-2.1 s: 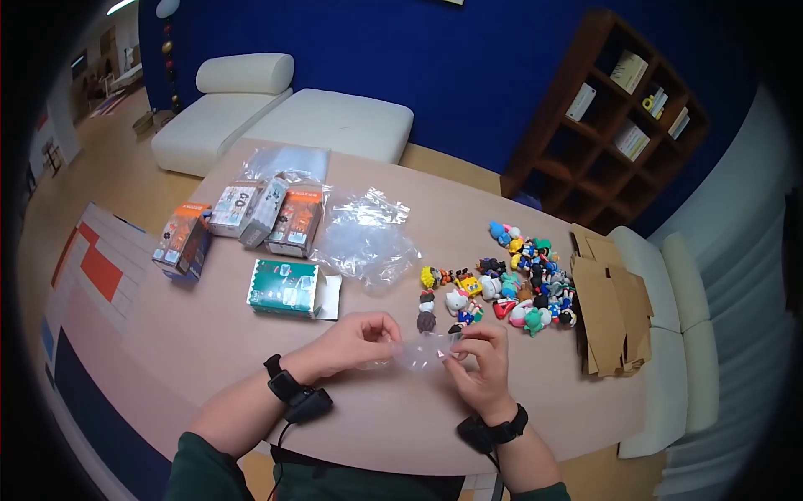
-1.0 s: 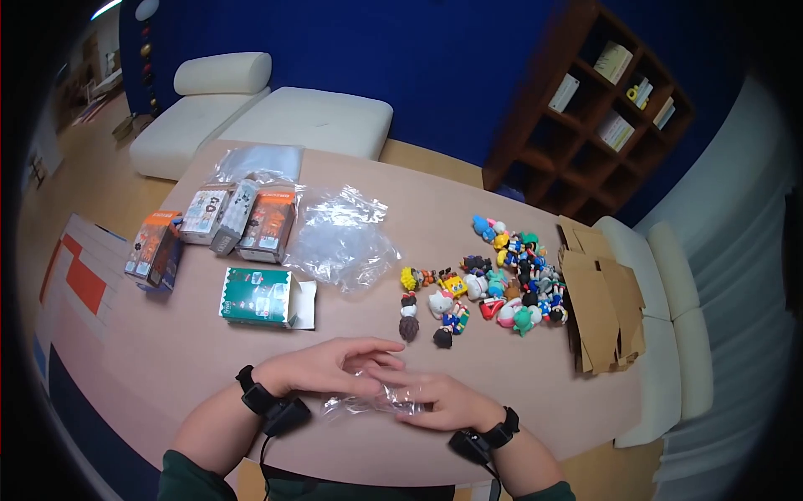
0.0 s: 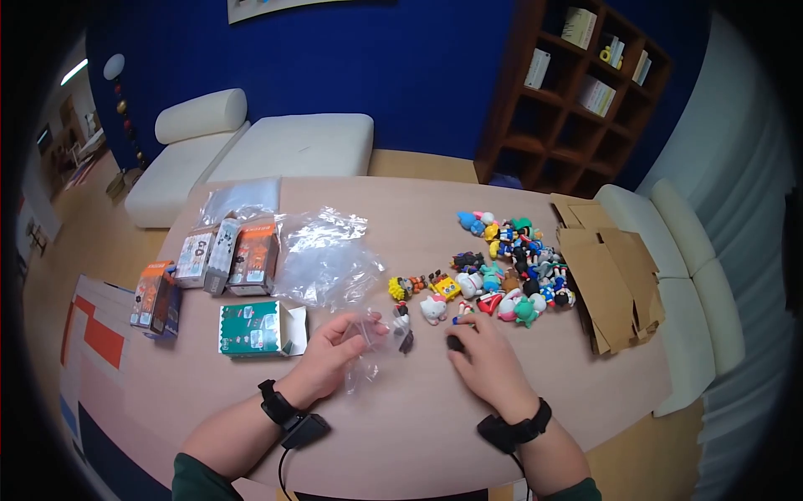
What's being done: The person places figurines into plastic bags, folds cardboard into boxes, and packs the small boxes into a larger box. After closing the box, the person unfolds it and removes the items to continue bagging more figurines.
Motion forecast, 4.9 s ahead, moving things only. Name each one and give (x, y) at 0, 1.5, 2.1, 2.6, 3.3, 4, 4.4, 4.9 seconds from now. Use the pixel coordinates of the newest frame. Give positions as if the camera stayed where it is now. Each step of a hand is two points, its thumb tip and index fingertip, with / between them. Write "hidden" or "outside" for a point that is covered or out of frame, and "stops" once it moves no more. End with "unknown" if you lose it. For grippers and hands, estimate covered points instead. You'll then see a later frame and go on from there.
small clear zip bag: (369, 349) (394, 362) (392, 375) (371, 361) (379, 384) (388, 378) (390, 379) (393, 385)
black-haired figurine in blue jacket: (460, 328) (390, 377) (381, 394) (360, 380) (365, 400) (374, 392) (377, 395) (378, 400)
left hand: (363, 336)/(376, 317) (392, 376)/(392, 346) (387, 350)/(392, 351) (351, 324)/(367, 330) (381, 354)/(382, 351) (374, 343)/(387, 345) (377, 345)/(389, 338) (385, 355)/(386, 352)
right hand: (455, 351)/(454, 330) (422, 335)/(424, 310) (409, 339)/(416, 312) (395, 373)/(396, 365) (399, 355)/(398, 348) (403, 346)/(401, 340) (408, 345)/(406, 339) (400, 352)/(399, 346)

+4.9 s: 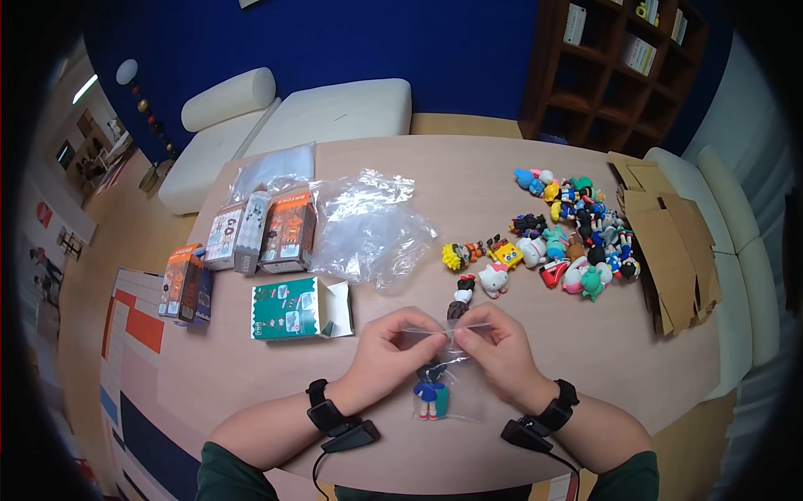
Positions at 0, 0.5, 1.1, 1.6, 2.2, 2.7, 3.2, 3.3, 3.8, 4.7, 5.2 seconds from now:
small clear zip bag: (448, 373) (447, 376) (460, 343) (453, 342) (467, 286) (452, 179) (457, 184) stops
black-haired figurine in blue jacket: (430, 391) (428, 393) (449, 360) (433, 345) (447, 308) (438, 192) stops
small clear zip bag: hidden hidden hidden hidden hidden hidden hidden hidden (388, 269) (436, 346) (443, 352)
left hand: (439, 338)/(440, 334) (439, 337)/(438, 339) (447, 345)/(444, 303) (421, 321)/(420, 299) (410, 315)/(386, 262) (404, 309)/(406, 268) (411, 308)/(423, 321) (411, 308)/(423, 321) (364, 285)/(415, 299) (439, 340)/(451, 333) (460, 350)/(469, 331)
right hand: (457, 334)/(456, 326) (462, 334)/(459, 328) (495, 301)/(493, 289) (469, 327)/(456, 303) (466, 290)/(465, 256) (457, 176)/(474, 164) (399, 285)/(403, 280) (404, 278)/(405, 274) (417, 296)/(400, 261) (459, 336)/(458, 306) (477, 331)/(483, 322)

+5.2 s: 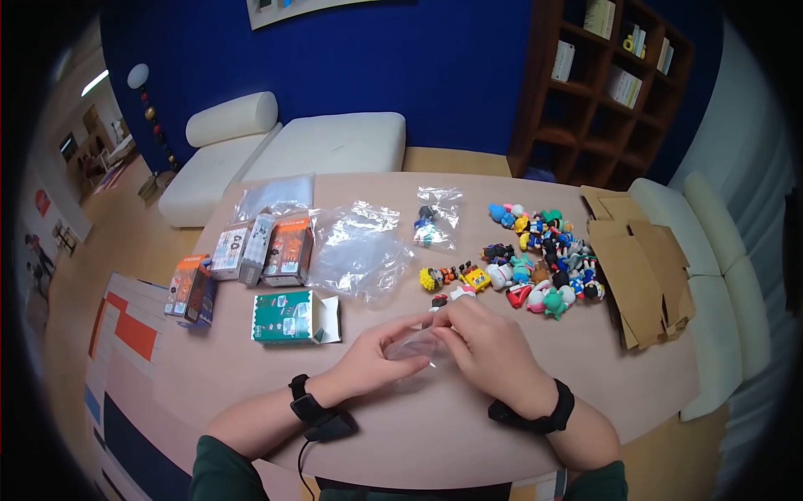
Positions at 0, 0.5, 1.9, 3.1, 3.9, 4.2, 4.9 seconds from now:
small clear zip bag: (414, 351) (402, 344) (389, 351) (407, 388) (420, 349) (419, 332) (428, 344)
white Hello Kitty figurine: (462, 294) (462, 294) (462, 299) (435, 355) (431, 372) (430, 359) (437, 371)
left hand: (429, 350)/(437, 337) (409, 328)/(408, 331) (370, 305)/(405, 298) (411, 393)/(443, 357) (429, 388)/(447, 334) (418, 366)/(434, 321) (423, 383)/(439, 338)
right hand: (441, 333)/(446, 325) (440, 337)/(448, 327) (462, 318)/(452, 277) (421, 372)/(430, 344) (444, 333)/(438, 291) (443, 308)/(457, 265) (452, 308)/(447, 306)

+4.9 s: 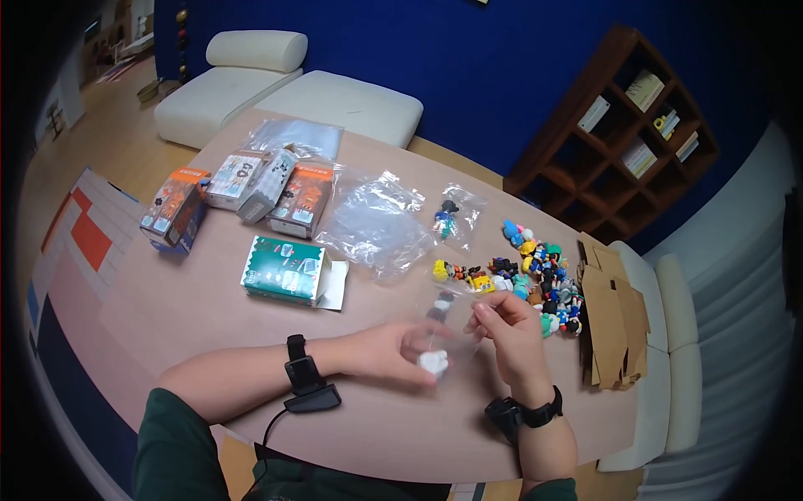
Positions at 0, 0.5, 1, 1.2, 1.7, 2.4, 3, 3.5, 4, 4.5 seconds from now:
small clear zip bag: (445, 336) (436, 339) (433, 345) (436, 346) (431, 341) (419, 293) (468, 221) stops
white Hello Kitty figurine: (434, 363) (435, 359) (435, 359) (435, 359) (429, 360) (410, 297) (446, 258) (467, 235) stops
small clear zip bag: hidden hidden hidden hidden hidden hidden hidden hidden (396, 233) (427, 245)
left hand: (432, 373)/(452, 332) (421, 312)/(424, 307) (421, 317)/(416, 313) (423, 322)/(423, 315) (414, 312)/(411, 306) (422, 320)/(422, 287) (479, 242)/(463, 209) (412, 261)/(398, 232) (391, 245)/(379, 220) (398, 213)/(403, 215)
right hand: (480, 307)/(473, 303) (458, 310)/(455, 310) (444, 318)/(442, 315) (448, 317)/(447, 313) (435, 326)/(429, 317) (493, 292)/(480, 277) (500, 289)/(487, 281) (487, 290)/(474, 284) stops

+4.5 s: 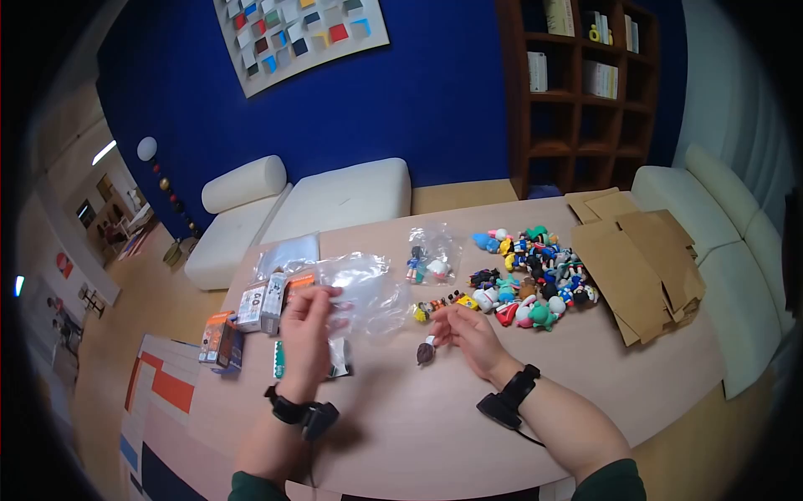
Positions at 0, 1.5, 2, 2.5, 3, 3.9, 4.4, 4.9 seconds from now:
small clear zip bag: (358, 304) (393, 357) (386, 379) (391, 392) (386, 362) (401, 380) (391, 387) (424, 348)
brown-haired figurine in white top: (428, 348) (428, 348) (428, 348) (428, 348) (428, 348) (421, 351) (406, 388) (418, 359)
left hand: (321, 294)/(330, 292) (395, 369)/(382, 362) (396, 407)/(408, 347) (394, 413)/(414, 363) (353, 338)/(403, 330) (409, 387)/(423, 351) (396, 380)/(427, 354) (413, 374)/(425, 343)
right hand: (447, 315)/(432, 316) (412, 370)/(411, 356) (412, 385)/(391, 374) (412, 425)/(377, 391) (448, 343)/(424, 322) (428, 353)/(417, 339) (426, 383)/(407, 354) (427, 342)/(434, 282)

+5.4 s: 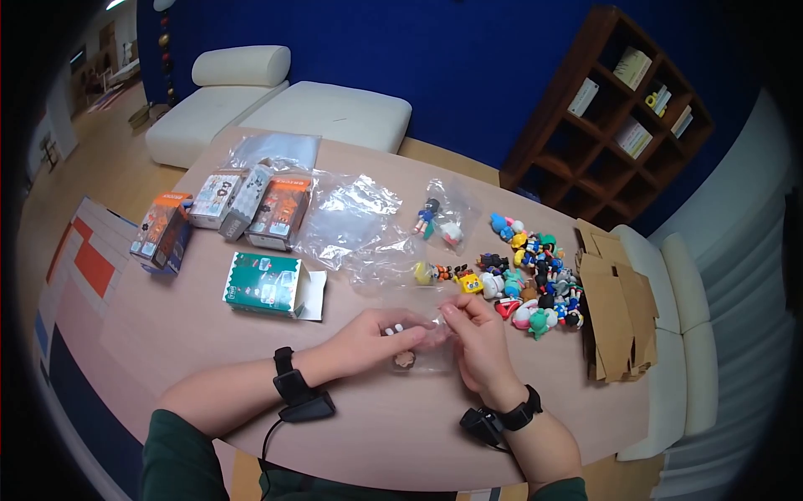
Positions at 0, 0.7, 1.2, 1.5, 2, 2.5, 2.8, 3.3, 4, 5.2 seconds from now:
small clear zip bag: (423, 341) (414, 352) (412, 355) (411, 355) (448, 338) (415, 267) (439, 163) (452, 204) (444, 204) (444, 204)
brown-haired figurine in white top: (400, 347) (396, 369) (394, 371) (395, 371) (430, 334) (400, 268) (417, 183) (433, 213) (426, 205) (426, 205)
small clear zip bag: (385, 264) (385, 264) (385, 264) (385, 264) (385, 264) (385, 264) (385, 264) (383, 261) (379, 257) (435, 316)
left hand: (423, 334)/(434, 327) (412, 317)/(412, 313) (410, 317)/(406, 319) (414, 318)/(413, 317) (429, 347)/(436, 313) (398, 270)/(383, 248) (427, 180)/(425, 168) (446, 237)/(442, 209) (394, 281)/(385, 263) (426, 342)/(438, 330)
right hand: (444, 307)/(439, 302) (427, 314)/(426, 310) (424, 318)/(422, 314) (424, 317)/(421, 314) (478, 290)/(471, 294) (487, 285)/(448, 293) (490, 283)/(450, 293) (472, 287)/(442, 296) (468, 289)/(442, 298) (462, 300)/(467, 282)

